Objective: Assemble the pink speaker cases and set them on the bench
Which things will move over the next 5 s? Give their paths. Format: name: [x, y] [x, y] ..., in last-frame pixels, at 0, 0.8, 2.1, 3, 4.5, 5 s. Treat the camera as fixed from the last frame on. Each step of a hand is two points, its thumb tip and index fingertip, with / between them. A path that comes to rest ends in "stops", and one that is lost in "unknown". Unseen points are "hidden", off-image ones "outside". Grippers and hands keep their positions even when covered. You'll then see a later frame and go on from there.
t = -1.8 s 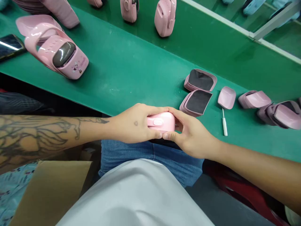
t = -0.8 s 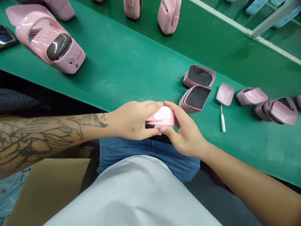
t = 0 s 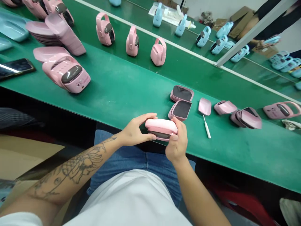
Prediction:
pink speaker with handle: [161, 129] [209, 76] [169, 123] [155, 131] [149, 128] [151, 129]
right hand: [173, 136]/[172, 119] outside/[227, 26] [160, 137]/[183, 114] [150, 144]/[162, 122] [149, 142]/[157, 119] [147, 141]/[157, 121]

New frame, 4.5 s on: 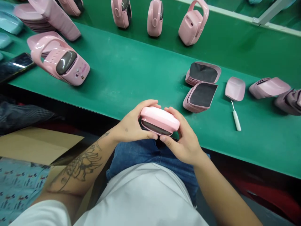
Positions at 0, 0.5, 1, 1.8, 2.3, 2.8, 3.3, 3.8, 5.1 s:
pink speaker with handle: [159, 121] [162, 124] [158, 122] [164, 125] [168, 130] [166, 134] [169, 127] [190, 132] [188, 130]
left hand: [159, 142]/[158, 102] [159, 137]/[159, 108] [156, 139]/[158, 104] [163, 141]/[169, 108] [172, 142]/[179, 118] [178, 136]/[185, 119] [164, 140]/[175, 107] [181, 144]/[196, 113] [185, 143]/[192, 116]
right hand: [160, 138]/[168, 110] [157, 137]/[168, 112] [158, 140]/[170, 110] [164, 147]/[171, 109] [175, 147]/[179, 112] [177, 141]/[179, 110] [185, 140]/[188, 113] [188, 146]/[207, 121] [191, 143]/[210, 124]

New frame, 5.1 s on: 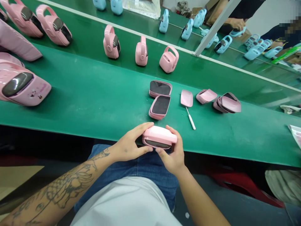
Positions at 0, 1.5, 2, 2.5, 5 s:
pink speaker with handle: [159, 137] [60, 73] stops
pink speaker with handle: [111, 43] [111, 43] [114, 49] [102, 58] [94, 58]
pink speaker with handle: [142, 51] [142, 51] [126, 58] [105, 68] [108, 74]
pink speaker with handle: [169, 60] [165, 65] [150, 70] [129, 78] [130, 75]
left hand: [151, 149]/[154, 124] [118, 57]/[116, 46] [113, 41]/[112, 47] [103, 55]/[99, 55] unknown
right hand: [156, 148]/[169, 128] [159, 46]/[160, 56] unknown

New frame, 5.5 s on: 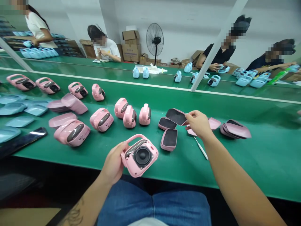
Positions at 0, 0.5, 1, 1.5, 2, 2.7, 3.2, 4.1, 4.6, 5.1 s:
pink speaker with handle: [140, 156] [144, 182] outside outside outside outside [163, 202] [149, 173] [146, 184] [147, 185]
pink speaker cover with black lining: [177, 117] [171, 150] [160, 173] [156, 180] [158, 180] [159, 186] [173, 167] [160, 171] [156, 182] [156, 187]
left hand: [129, 140]/[125, 153] [139, 161]/[146, 165] [147, 190]/[153, 191] [143, 194]/[146, 177] [145, 193]/[148, 176] [143, 193]/[154, 206] outside/[143, 170] [152, 196]/[140, 155] [151, 189]/[146, 164] [154, 188]/[150, 164]
right hand: [184, 115]/[186, 118] [180, 152]/[178, 149] [168, 167]/[164, 163] [158, 176]/[159, 169] [161, 176]/[160, 168] [170, 174]/[158, 178] [181, 164]/[165, 166] [163, 183]/[160, 164] [155, 216]/[161, 169] [151, 212]/[158, 173]

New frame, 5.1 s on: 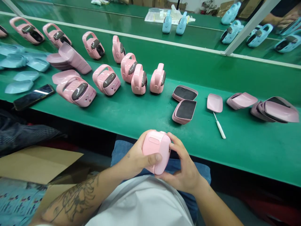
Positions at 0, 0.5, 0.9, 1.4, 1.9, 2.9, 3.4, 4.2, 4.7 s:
pink speaker with handle: [153, 151] [154, 153] [154, 155] [156, 151] [156, 149] [153, 153] [152, 149] [168, 140] [157, 137]
pink speaker cover with black lining: [163, 155] [164, 158] [163, 160] [164, 155] [165, 153] [162, 160] [160, 156] [166, 149] [154, 149]
left hand: [162, 156]/[158, 133] [163, 156]/[156, 133] [163, 158]/[158, 134] [167, 150]/[160, 132] [168, 150]/[160, 131] [167, 158]/[159, 134] [163, 146]/[157, 130] [160, 152]/[155, 123] [145, 142]/[149, 123]
right hand: [155, 173]/[168, 143] [157, 175]/[168, 144] [158, 177]/[167, 148] [156, 179]/[168, 141] [156, 174]/[169, 140] [156, 179]/[167, 151] [151, 175]/[164, 142] [187, 145]/[179, 128] [164, 148]/[163, 128]

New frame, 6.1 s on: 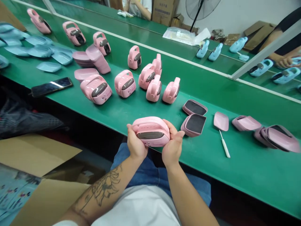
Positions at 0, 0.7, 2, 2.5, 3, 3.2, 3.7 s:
pink speaker with handle: [151, 131] [159, 140] [159, 138] [167, 143] [178, 147] [182, 154] [217, 85]
pink speaker cover with black lining: [153, 143] [162, 149] [164, 145] [169, 154] [177, 157] [179, 164] [207, 93]
left hand: [126, 125]/[140, 125] [159, 154]/[159, 127] [163, 149]/[161, 129] [159, 151]/[159, 130] [169, 157]/[172, 134] [175, 163]/[178, 134] [199, 92]/[199, 72]
right hand: [182, 132]/[164, 121] [158, 148]/[162, 127] [160, 145]/[160, 126] [181, 150]/[180, 134] [176, 158]/[186, 140] [181, 163]/[192, 142] [211, 90]/[222, 83]

